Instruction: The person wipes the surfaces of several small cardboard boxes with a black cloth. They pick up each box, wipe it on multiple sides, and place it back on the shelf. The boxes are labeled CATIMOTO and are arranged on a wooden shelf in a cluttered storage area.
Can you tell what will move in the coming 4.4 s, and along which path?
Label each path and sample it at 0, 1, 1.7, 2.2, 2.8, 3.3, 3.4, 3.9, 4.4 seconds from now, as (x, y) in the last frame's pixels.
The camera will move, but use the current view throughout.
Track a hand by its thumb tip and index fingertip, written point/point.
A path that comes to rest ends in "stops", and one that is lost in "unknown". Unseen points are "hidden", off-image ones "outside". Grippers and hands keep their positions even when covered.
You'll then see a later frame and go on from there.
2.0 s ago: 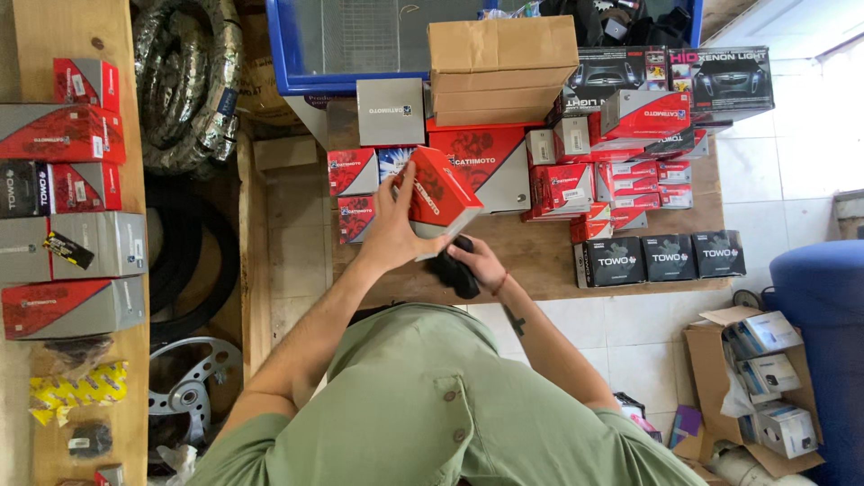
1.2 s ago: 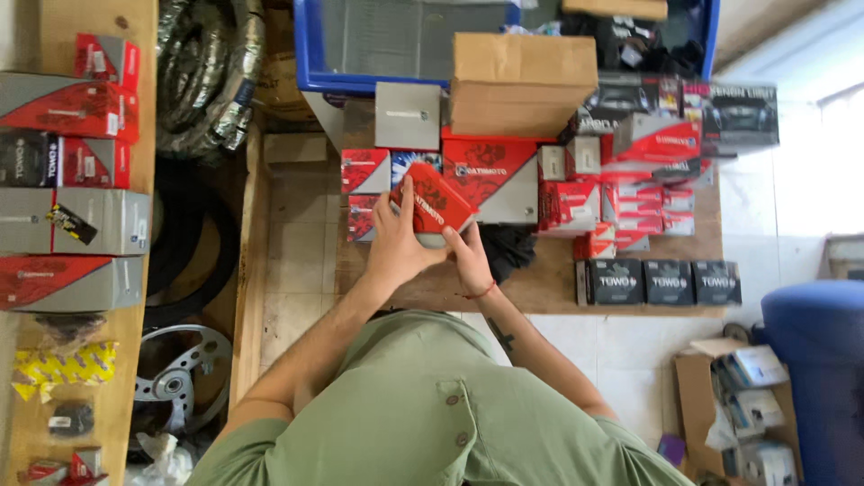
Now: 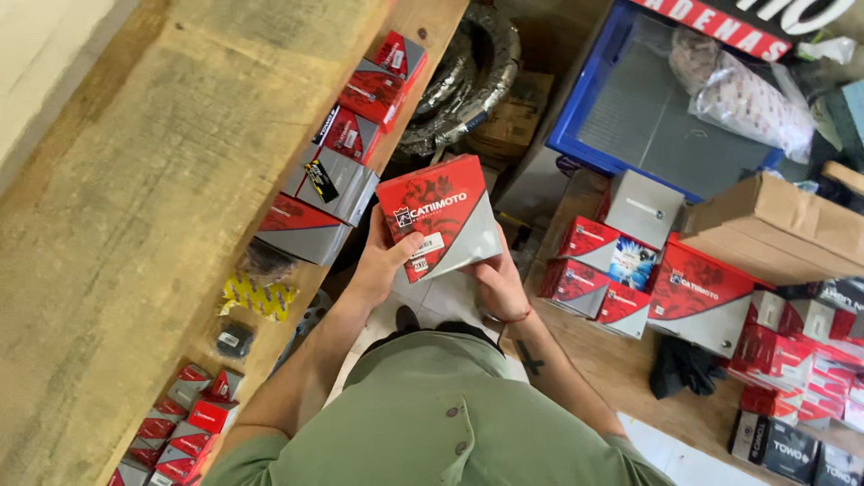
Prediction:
flat red and grey CATIMOTO box: (440, 217) outside outside outside outside outside outside outside outside
left hand: (427, 242)/(405, 205) outside outside outside outside outside outside outside (441, 127)/(447, 148)
right hand: (471, 266)/(484, 213) outside outside outside outside outside outside outside (485, 145)/(485, 146)

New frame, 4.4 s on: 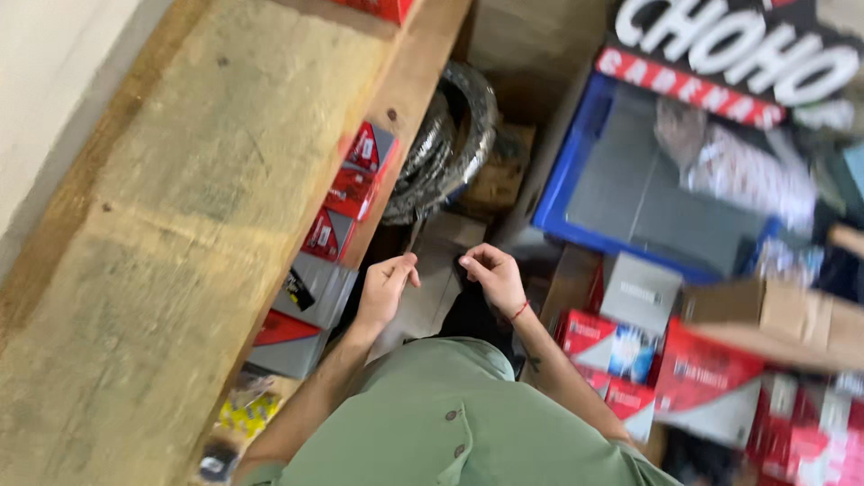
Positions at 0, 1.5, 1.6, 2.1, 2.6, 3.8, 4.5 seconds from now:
black cloth: hidden (673, 433) (667, 429) (659, 465) (639, 467) outside (692, 475)
CATIMOTO box with grey and red square faces: (639, 293) (639, 293) (639, 293) (639, 293) (639, 293) (639, 293) (619, 282)
left hand: (410, 259)/(419, 282) (647, 466)/(657, 474) (649, 468)/(659, 475) outside/(676, 453) outside/(651, 469) (614, 295)/(608, 290) (607, 283)/(583, 275)
right hand: (461, 259)/(462, 260) (644, 447)/(672, 434) (649, 447)/(670, 436) (627, 478)/(651, 475) (620, 469)/(640, 470) outside/(691, 475) (695, 479)/(704, 454)

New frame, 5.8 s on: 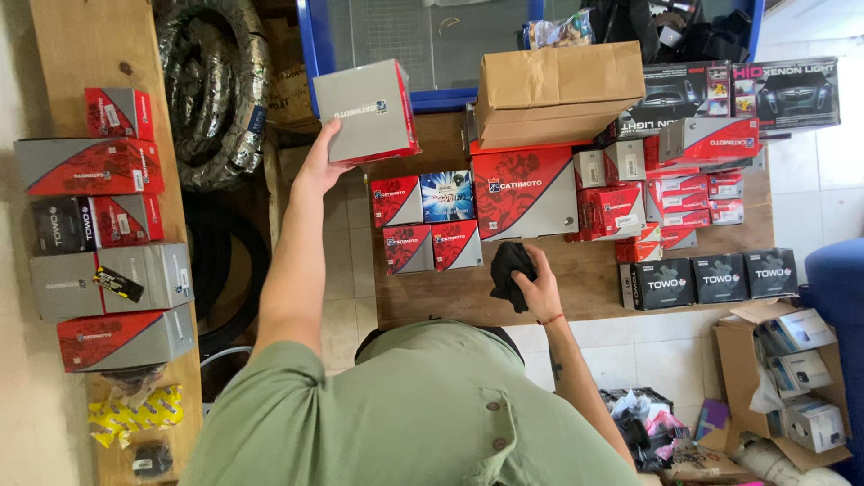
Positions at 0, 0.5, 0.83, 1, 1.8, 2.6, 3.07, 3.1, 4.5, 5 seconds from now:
black cloth: (510, 271) (517, 223) (541, 222) (550, 264) (511, 225) (568, 264) (546, 283) (547, 284) (536, 274) (540, 299)
CATIMOTO box with grey and red square faces: (366, 112) (454, 217) (475, 213) (473, 205) (514, 240) (486, 210) (492, 220) (491, 219) (505, 204) (511, 223)
left hand: (344, 115)/(346, 122) (419, 221)/(429, 217) (438, 220)/(447, 215) (433, 212)/(442, 208) (479, 244)/(453, 210) (440, 208)/(448, 200) (459, 226)/(461, 218) (457, 225)/(463, 219) (466, 213)/(466, 203) (486, 244)/(444, 202)
right hand: (512, 271)/(522, 244) (528, 225)/(514, 201) (551, 230)/(541, 210) (553, 266)/(544, 252) (492, 260)/(478, 246) (579, 238)/(568, 232) (542, 260)/(543, 219) (544, 260)/(544, 218) (557, 257)/(548, 249) (538, 256)/(565, 213)

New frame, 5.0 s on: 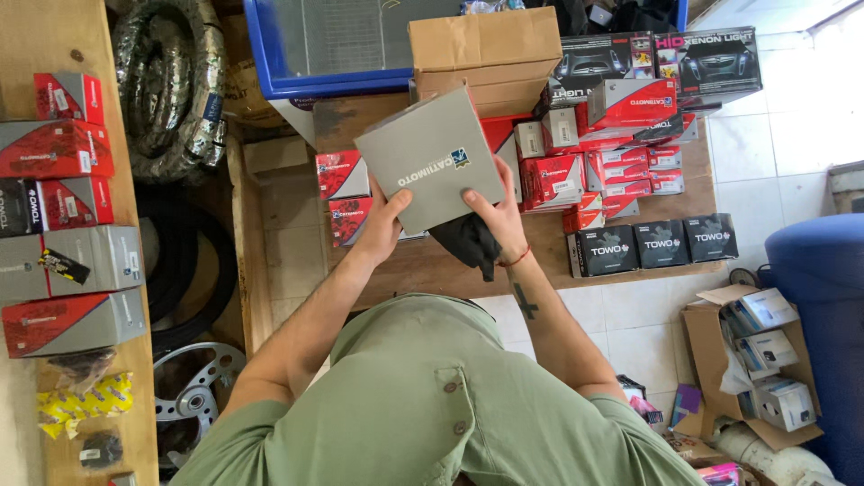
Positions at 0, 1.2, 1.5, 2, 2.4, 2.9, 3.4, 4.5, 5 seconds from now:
black cloth: (468, 242) (489, 233) (495, 231) (480, 240) (533, 234) (444, 161) (494, 171) (488, 198) (487, 217)
CATIMOTO box with grey and red square faces: (431, 161) (447, 164) (458, 155) (451, 159) (428, 151) (449, 185) (457, 215) (413, 153) (408, 140)
left hand: (412, 188)/(374, 153) (354, 157)/(391, 143) (346, 150)/(383, 141) (430, 212)/(388, 157) (408, 179)/(372, 145) (433, 220)/(395, 171) (437, 243)/(414, 180) (386, 178)/(367, 141) (372, 173)/(382, 156)
right hand: (462, 196)/(489, 156) (473, 220)/(481, 192) (472, 203)/(526, 147) (487, 179)/(493, 161) (544, 193)/(529, 197) (451, 196)/(433, 172) (487, 157)/(473, 153) (492, 196)/(488, 177) (478, 184)/(472, 167)

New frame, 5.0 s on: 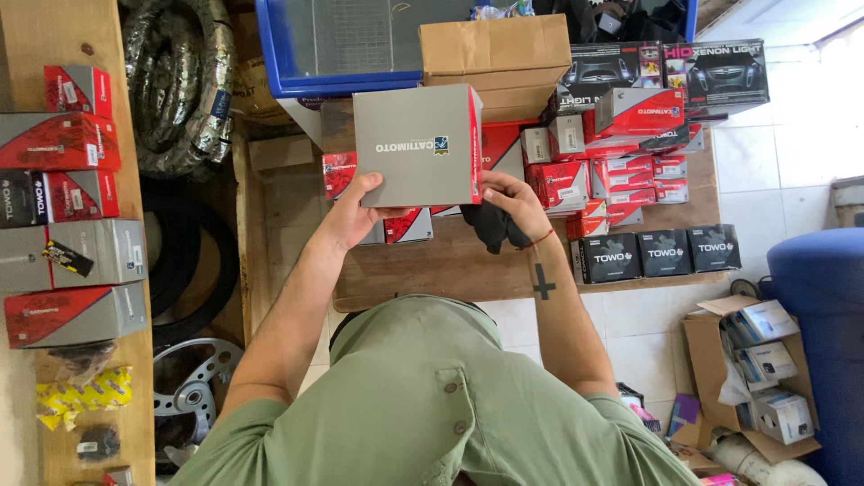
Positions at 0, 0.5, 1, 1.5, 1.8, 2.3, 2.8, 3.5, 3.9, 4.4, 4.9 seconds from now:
black cloth: (493, 224) (500, 229) (493, 204) (455, 229) (483, 223) (496, 227) (480, 169) (443, 188) (493, 161) (480, 198) (484, 213)
CATIMOTO box with grey and red square faces: (417, 146) (433, 171) (428, 156) (422, 132) (446, 146) (424, 184) (418, 186) (416, 135) (423, 144) (408, 134) (453, 157)
left hand: (381, 177)/(390, 160) (392, 189)/(395, 157) (394, 182)/(406, 163) (409, 167)/(370, 144) (401, 184)/(387, 167) (407, 159)/(385, 125) (386, 160)/(386, 151) (375, 127)/(359, 131) (388, 135)/(363, 137) (366, 128)/(349, 139) (422, 173)/(391, 145)
right hand: (485, 192)/(479, 174) (472, 213)/(492, 140) (484, 170)/(485, 158) (459, 198)/(490, 153) (483, 172)/(513, 137) (498, 177)/(494, 137) (488, 185)/(488, 151) (430, 199)/(437, 194) (479, 172)/(496, 156) (494, 190)/(499, 170) (471, 182)/(525, 148)

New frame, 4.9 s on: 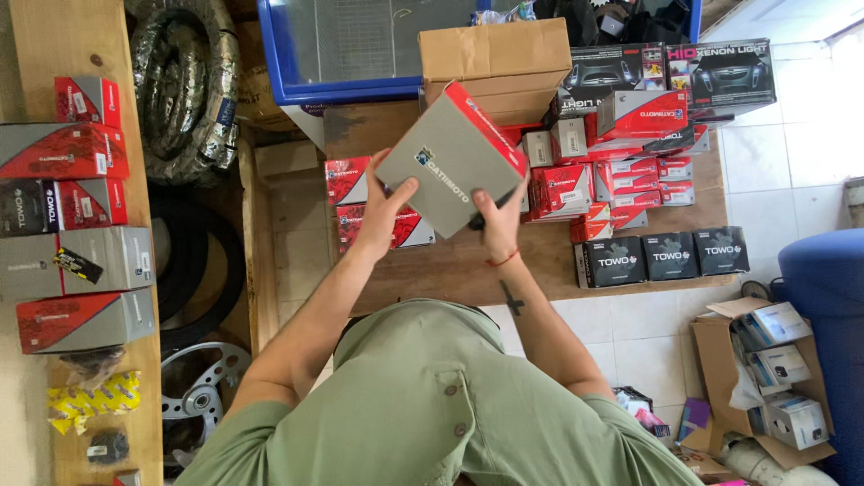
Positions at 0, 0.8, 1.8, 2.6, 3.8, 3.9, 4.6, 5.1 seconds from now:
black cloth: (483, 216) (469, 196) (420, 187) (497, 152) (492, 161) (491, 174) (491, 159) (510, 191)
CATIMOTO box with grey and red square faces: (451, 161) (440, 173) (451, 227) (442, 209) (434, 179) (422, 168) (415, 153) (412, 162)
left hand: (420, 177)/(389, 149) (397, 164)/(381, 160) (451, 244)/(436, 186) (421, 223)/(397, 177) (414, 174)/(374, 134) (400, 162)/(366, 139) (379, 159)/(359, 159) (376, 166)/(350, 158)
right hand: (470, 185)/(524, 150) (454, 229)/(438, 225) (434, 209)/(407, 204) (507, 135)/(490, 112) (485, 153)/(490, 138) (479, 164)/(480, 154) (477, 177)/(489, 146) (506, 195)/(516, 172)

